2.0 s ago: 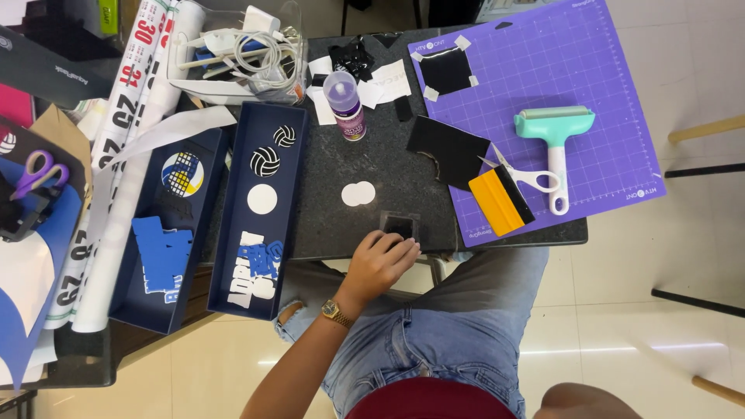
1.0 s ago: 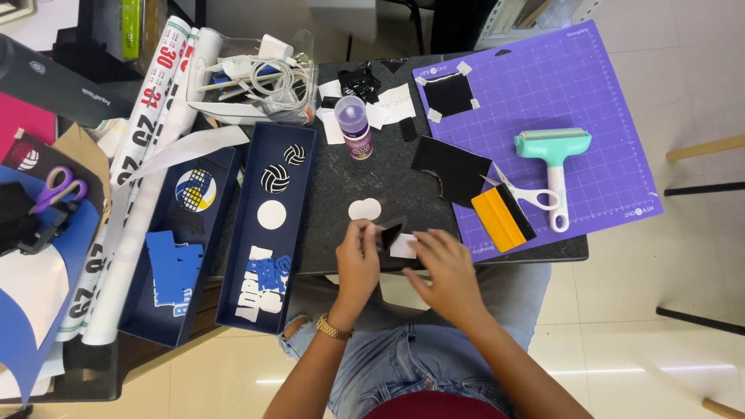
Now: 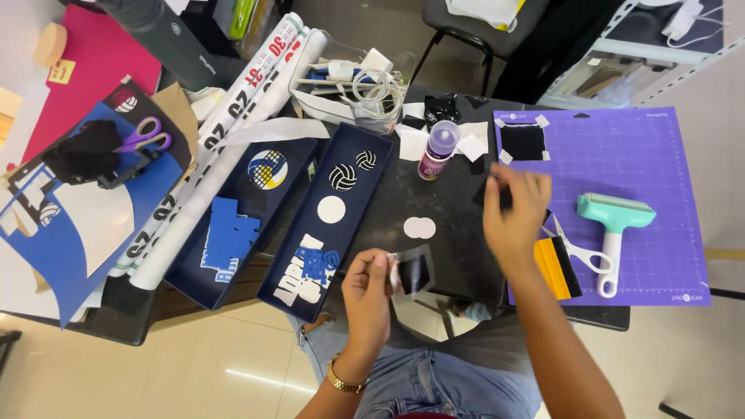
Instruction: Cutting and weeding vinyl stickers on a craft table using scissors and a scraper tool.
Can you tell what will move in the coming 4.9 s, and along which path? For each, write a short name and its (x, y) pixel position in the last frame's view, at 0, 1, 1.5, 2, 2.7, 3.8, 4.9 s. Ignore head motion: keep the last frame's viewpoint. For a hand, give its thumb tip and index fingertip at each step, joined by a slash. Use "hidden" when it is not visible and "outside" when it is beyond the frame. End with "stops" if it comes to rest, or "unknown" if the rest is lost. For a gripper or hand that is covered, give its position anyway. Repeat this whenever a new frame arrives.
clear transfer tape square: (411, 271) (462, 267) (472, 273) (476, 277) (474, 282) (461, 278) (468, 283)
black vinyl volleyball decal: (412, 272) (464, 268) (473, 273) (480, 278) (476, 280) (463, 279) (469, 286)
left hand: (382, 257)/(392, 262) (455, 294)/(453, 279) (463, 301)/(464, 291) (460, 297)/(469, 291) (450, 293)/(459, 288) (455, 305)/(437, 280) (465, 309)/(448, 285)
right hand: (487, 183)/(488, 174) (474, 291)/(470, 285) (475, 288)/(475, 290) (485, 285)/(483, 286) (501, 276)/(498, 276) (501, 287)/(497, 279) (499, 265)/(503, 262)

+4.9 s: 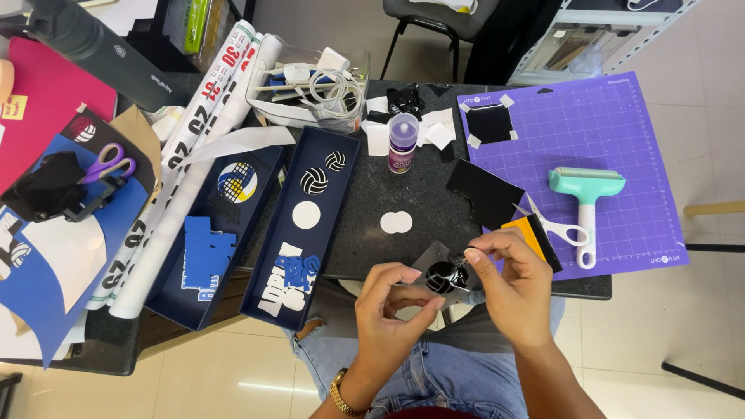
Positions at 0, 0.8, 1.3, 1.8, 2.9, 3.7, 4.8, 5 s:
clear transfer tape square: (440, 275) (441, 274) (436, 275) (424, 272) (369, 254) (438, 274) (522, 269) (524, 269)
black vinyl volleyball decal: (441, 277) (441, 277) (436, 276) (424, 273) (370, 257) (441, 276) (526, 271) (528, 271)
excess black vinyl scrap: (463, 270) (463, 261) (477, 247) (498, 233) (418, 96) hidden hidden hidden
white circle cutout: (390, 222) (390, 222) (390, 222) (390, 222) (390, 222) (390, 222) (428, 240) (450, 249)
left hand: (440, 301)/(419, 279) (438, 300)/(420, 276) (434, 301)/(414, 277) (422, 297)/(402, 275) (376, 280)/(355, 260) (420, 301)/(412, 301) (425, 232)/(434, 224) (442, 248)/(442, 223)
right hand: (470, 252)/(473, 249) (478, 243)/(478, 243) (491, 234)/(491, 233) (525, 216)/(529, 216) (417, 95)/(423, 93) (461, 271)/(460, 276) (548, 277)/(549, 274) (551, 277)/(552, 273)

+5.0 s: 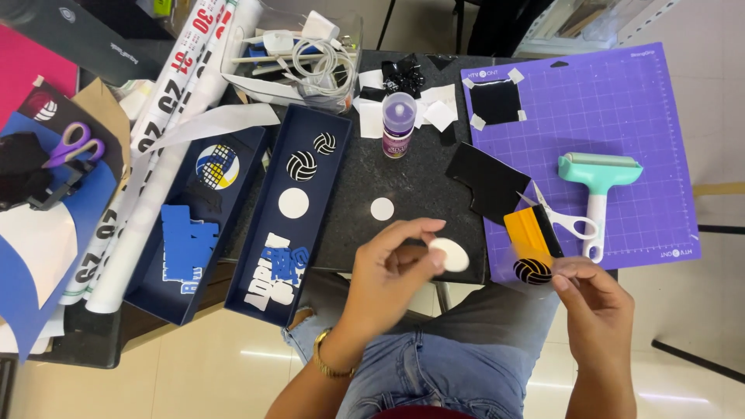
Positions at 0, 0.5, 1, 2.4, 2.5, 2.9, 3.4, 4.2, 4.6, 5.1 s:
clear transfer tape square: (527, 269) (528, 270) (528, 271) (505, 271) (488, 274) (450, 272) (434, 249) stops
black vinyl volleyball decal: (532, 271) (531, 271) (531, 272) (509, 273) (493, 276) (451, 272) (434, 248) stops
white circle cutout: (448, 255) (472, 311) (455, 318) (433, 250) stops
left hand: (439, 254)/(440, 225) (453, 319)/(419, 262) (434, 326)/(419, 315) (427, 252)/(427, 245) (437, 262)/(441, 253) (433, 275)/(430, 263) (416, 258)/(413, 247) stops
right hand: (557, 278)/(557, 275) (555, 280)/(558, 272) (556, 281)/(559, 270) (524, 283)/(528, 278) (508, 284)/(513, 280) (467, 272)/(472, 273) (450, 240)/(454, 247) stops

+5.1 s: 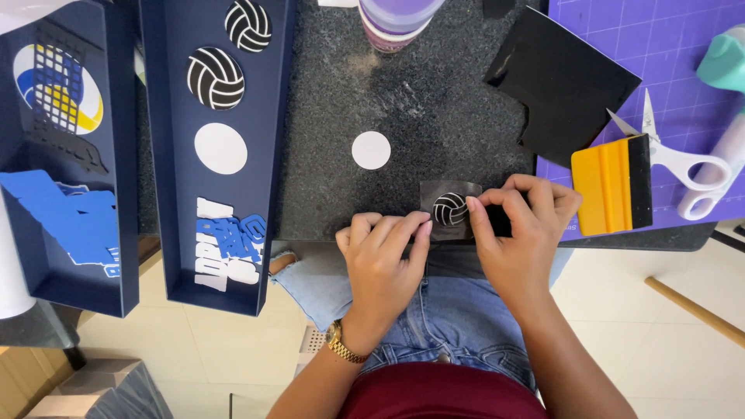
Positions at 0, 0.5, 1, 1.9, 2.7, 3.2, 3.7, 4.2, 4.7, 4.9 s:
clear transfer tape square: (449, 209) (449, 209) (449, 209) (448, 208) (463, 266) outside outside (451, 217) (449, 209) (449, 205)
black vinyl volleyball decal: (449, 209) (449, 209) (448, 209) (448, 208) (464, 264) (458, 245) (454, 227) (450, 212) stops
white circle cutout: (449, 209) (449, 209) (449, 209) (448, 208) (464, 264) outside outside (450, 212) stops
left hand: (425, 221)/(427, 216) (426, 221)/(429, 217) (427, 221)/(429, 216) (428, 220)/(431, 213) (436, 268)/(421, 245) outside outside (424, 243)/(410, 210) (452, 261)/(449, 231) (447, 262)/(446, 235)
right hand: (470, 192)/(480, 205) (471, 193)/(481, 204) (471, 192)/(480, 204) (466, 194)/(481, 200) (493, 269)/(507, 266) outside outside (473, 203)/(486, 208) (589, 192)/(649, 193) (595, 200)/(646, 175)

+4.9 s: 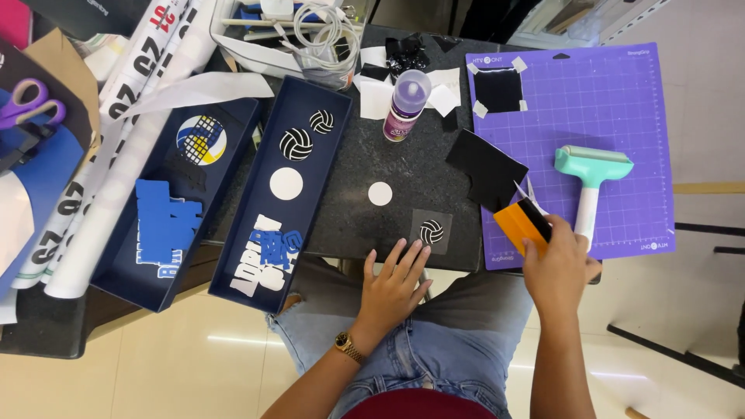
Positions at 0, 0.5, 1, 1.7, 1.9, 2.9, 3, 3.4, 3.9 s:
orange scraper with black edge: (523, 227) (442, 212) (433, 224) (434, 224) (443, 215) (451, 215) (446, 223) (438, 214) (487, 201)
right hand: (523, 242)/(547, 222) (431, 224)/(448, 197) (427, 231)/(441, 201) (433, 230)/(451, 199) (441, 217)/(460, 189) (445, 229)/(466, 198) (443, 231)/(465, 198) (435, 229)/(453, 196) (477, 210)/(501, 178)

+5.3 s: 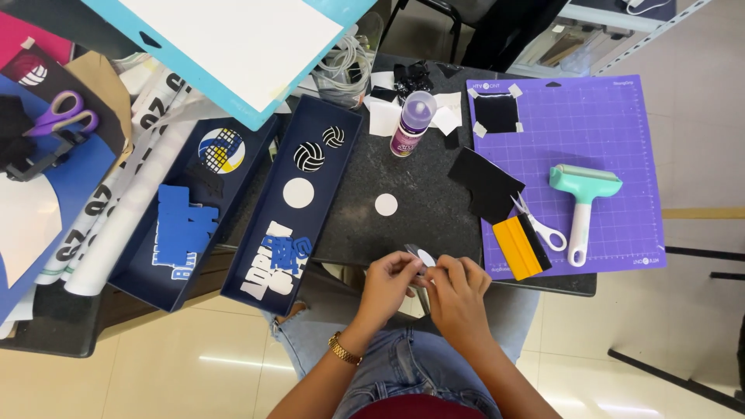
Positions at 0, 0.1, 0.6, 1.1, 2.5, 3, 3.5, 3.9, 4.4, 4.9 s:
clear transfer tape square: (420, 258) (418, 259) (419, 264) (414, 264) (429, 270) (425, 269) (393, 230) (419, 240) (434, 241) (434, 241)
black vinyl volleyball decal: hidden hidden hidden hidden (443, 267) (455, 264) (492, 289) (502, 310) (504, 338) (499, 335)
white circle cutout: (426, 258) (424, 259) hidden hidden (443, 267) (455, 264) (492, 289) (502, 310) (504, 338) (499, 335)
left hand: (419, 262)/(422, 267) (415, 264)/(421, 269) (422, 273)/(430, 279) (423, 273)/(429, 280) (421, 273)/(424, 276) (417, 273)/(418, 276) (392, 244)/(398, 238) (432, 274)/(423, 248) (496, 322)/(498, 320) (497, 337)/(499, 317)
right hand: (430, 280)/(428, 275) (427, 283)/(426, 277) (429, 279)/(425, 267) (430, 277)/(427, 271) (457, 265)/(456, 267) (469, 260)/(469, 261) (514, 283)/(512, 291) (528, 304)/(524, 311) (518, 338)/(520, 345) (520, 333)/(519, 337)

